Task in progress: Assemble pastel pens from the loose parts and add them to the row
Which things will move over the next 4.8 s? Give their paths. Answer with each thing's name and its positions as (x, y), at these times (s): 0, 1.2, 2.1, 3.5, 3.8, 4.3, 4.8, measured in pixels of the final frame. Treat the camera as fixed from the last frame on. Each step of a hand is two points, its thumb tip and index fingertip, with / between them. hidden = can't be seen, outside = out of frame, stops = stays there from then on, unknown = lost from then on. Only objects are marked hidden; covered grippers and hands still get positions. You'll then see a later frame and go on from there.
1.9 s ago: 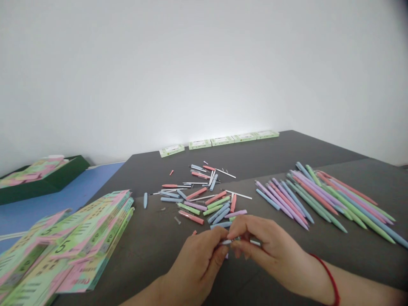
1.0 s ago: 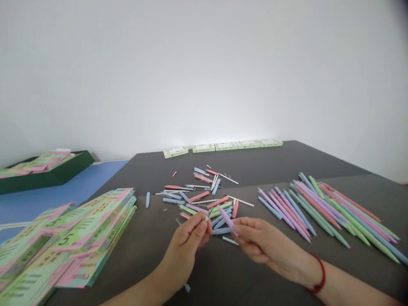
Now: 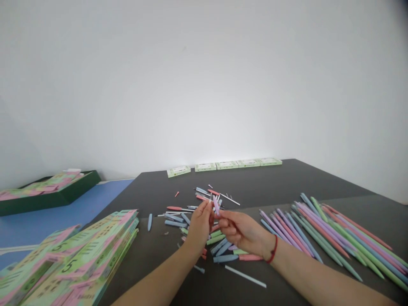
purple pen tip section: (216, 205) (238, 194) (239, 195) (229, 221) (226, 225) (226, 222) (228, 220)
white ink refill: (210, 200) (228, 207) (223, 207) hidden hidden hidden hidden
left hand: (213, 201)/(217, 210) (229, 209)/(233, 223) (222, 209)/(226, 221) (220, 226)/(221, 222) (217, 228)/(221, 220) (218, 227)/(220, 218) (216, 224)/(218, 216)
right hand: (217, 215)/(220, 221) (242, 194)/(241, 197) (231, 199)/(229, 202) (223, 226)/(226, 227) (226, 221)/(233, 233) (223, 224)/(228, 228) (222, 223)/(225, 226)

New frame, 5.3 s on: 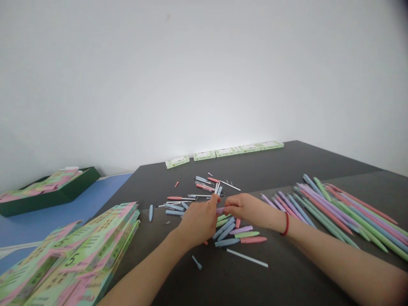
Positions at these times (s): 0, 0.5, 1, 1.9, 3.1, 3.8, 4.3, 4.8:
purple pen barrel: (219, 210) (230, 191) (301, 248) hidden hidden (313, 244) stops
purple pen tip section: (224, 210) (251, 183) (264, 207) hidden hidden (279, 216) stops
blue pen tip section: (227, 242) (227, 242) (233, 243) (257, 275) (246, 281) (246, 281) (233, 285) (231, 235)
white ink refill: (247, 258) (247, 258) (247, 258) (264, 271) (237, 238) (228, 229) stops
white ink refill: hidden (244, 209) (244, 209) hidden hidden outside (236, 217) (253, 235)
left hand: (217, 212)/(219, 203) (204, 195)/(204, 194) (226, 247)/(226, 246) (253, 297)/(250, 284) (215, 231)/(217, 231) (218, 233)/(218, 232) (214, 296)/(220, 295) (220, 241)/(223, 241)
right hand: (224, 212)/(231, 219) (251, 184)/(255, 190) (264, 210)/(266, 213) (239, 198)/(237, 199) (233, 193)/(233, 188) outside (242, 222)/(243, 226) (239, 223)/(245, 234)

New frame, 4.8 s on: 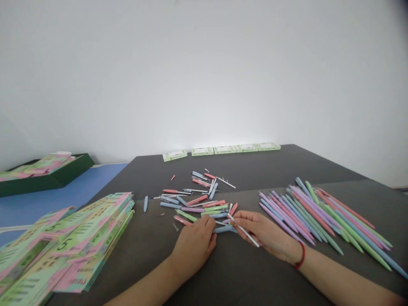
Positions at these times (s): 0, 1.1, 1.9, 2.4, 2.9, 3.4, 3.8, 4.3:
blue pen tip section: (222, 229) (231, 227) stops
white ink refill: (244, 231) (232, 254) (225, 234) (223, 243) (220, 256) (220, 258) (224, 242) (225, 257)
left hand: (212, 235)/(215, 235) (242, 259)/(243, 272) (230, 237)/(232, 251) (229, 238)/(232, 251) (229, 239)/(234, 253) (230, 240)/(233, 253) (232, 240)/(227, 242) (209, 215)/(210, 224)
right hand: (232, 219)/(236, 229) (213, 191)/(214, 187) (232, 239)/(232, 240) (230, 228)/(231, 241) (229, 218)/(225, 232) (227, 221)/(222, 234) (225, 231)/(219, 241) (227, 225)/(230, 238)

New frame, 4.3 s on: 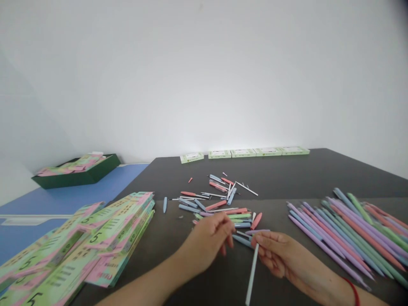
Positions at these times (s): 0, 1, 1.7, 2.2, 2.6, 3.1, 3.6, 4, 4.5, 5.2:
white ink refill: (252, 274) (266, 279) (274, 288) (270, 268) (255, 269) (263, 239) (268, 248) (285, 270) (284, 276) (250, 268)
blue pen barrel: hidden (233, 256) (227, 240) (229, 257) (233, 250) (239, 264) (235, 266) stops
left hand: (232, 222)/(232, 233) (228, 257)/(239, 256) (228, 230)/(227, 235) (232, 244)/(232, 246) (245, 254)/(239, 267) (248, 270)/(241, 286) (243, 268)/(237, 283) (242, 270)/(248, 285) (246, 271)/(245, 283) (246, 276)/(249, 279)
right hand: (253, 236)/(256, 251) (250, 235)/(254, 251) (251, 239)/(254, 255) (262, 221)/(259, 236) (253, 233)/(251, 248) (280, 216)/(269, 223) (294, 228)/(282, 234) (330, 283)/(304, 280) outside/(297, 298) (263, 269)/(250, 270)

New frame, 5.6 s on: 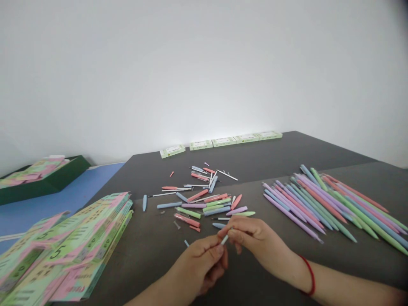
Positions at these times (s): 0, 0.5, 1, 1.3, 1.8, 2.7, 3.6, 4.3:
blue pen tip section: hidden hidden hidden (232, 230) (224, 240) (229, 247) (245, 206) (237, 218)
blue pen tip section: (219, 225) (219, 225) (225, 223) (236, 219) stops
white ink refill: (225, 239) (209, 218) (208, 220) (198, 215) (189, 213) (182, 225) (220, 241) (227, 251)
blue pen barrel: (207, 254) (198, 255) (202, 256) (208, 250) (209, 245) (207, 241) (219, 269) (224, 284)
left hand: (226, 244)/(228, 264) (210, 224)/(211, 235) (211, 225)/(214, 235) (204, 217)/(208, 225) (197, 218)/(199, 225) (191, 217)/(210, 212) (228, 247)/(229, 274) (237, 259)/(237, 293)
right hand: (226, 231)/(222, 242) (236, 233)/(234, 230) (238, 220)/(231, 222) (233, 243)/(233, 253) (215, 254)/(227, 260) (220, 261)/(224, 267) (242, 200)/(247, 208) (237, 201)/(240, 218)

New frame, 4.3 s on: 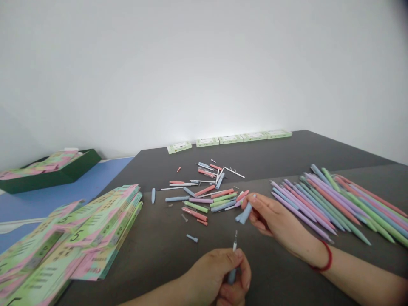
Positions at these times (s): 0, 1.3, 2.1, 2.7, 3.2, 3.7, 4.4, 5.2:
blue pen tip section: (246, 212) (240, 239) (240, 247) (238, 244) (235, 240) (241, 242) (233, 230) (289, 208)
blue pen barrel: (232, 274) (226, 241) (229, 247) (228, 242) (226, 241) (226, 241) (223, 225) (271, 194)
left hand: (246, 251)/(245, 283) (218, 248)/(228, 235) (224, 254)/(231, 248) (222, 242)/(227, 242) (218, 242)/(225, 243) (215, 242)/(226, 237) (213, 229)/(229, 215) (192, 212)/(200, 204)
right hand: (247, 196)/(249, 213) (235, 240)/(238, 249) (238, 252)/(240, 250) (236, 239)/(246, 252) (235, 240)/(242, 250) (235, 247)/(240, 251) (237, 233)/(237, 250) (288, 212)/(294, 211)

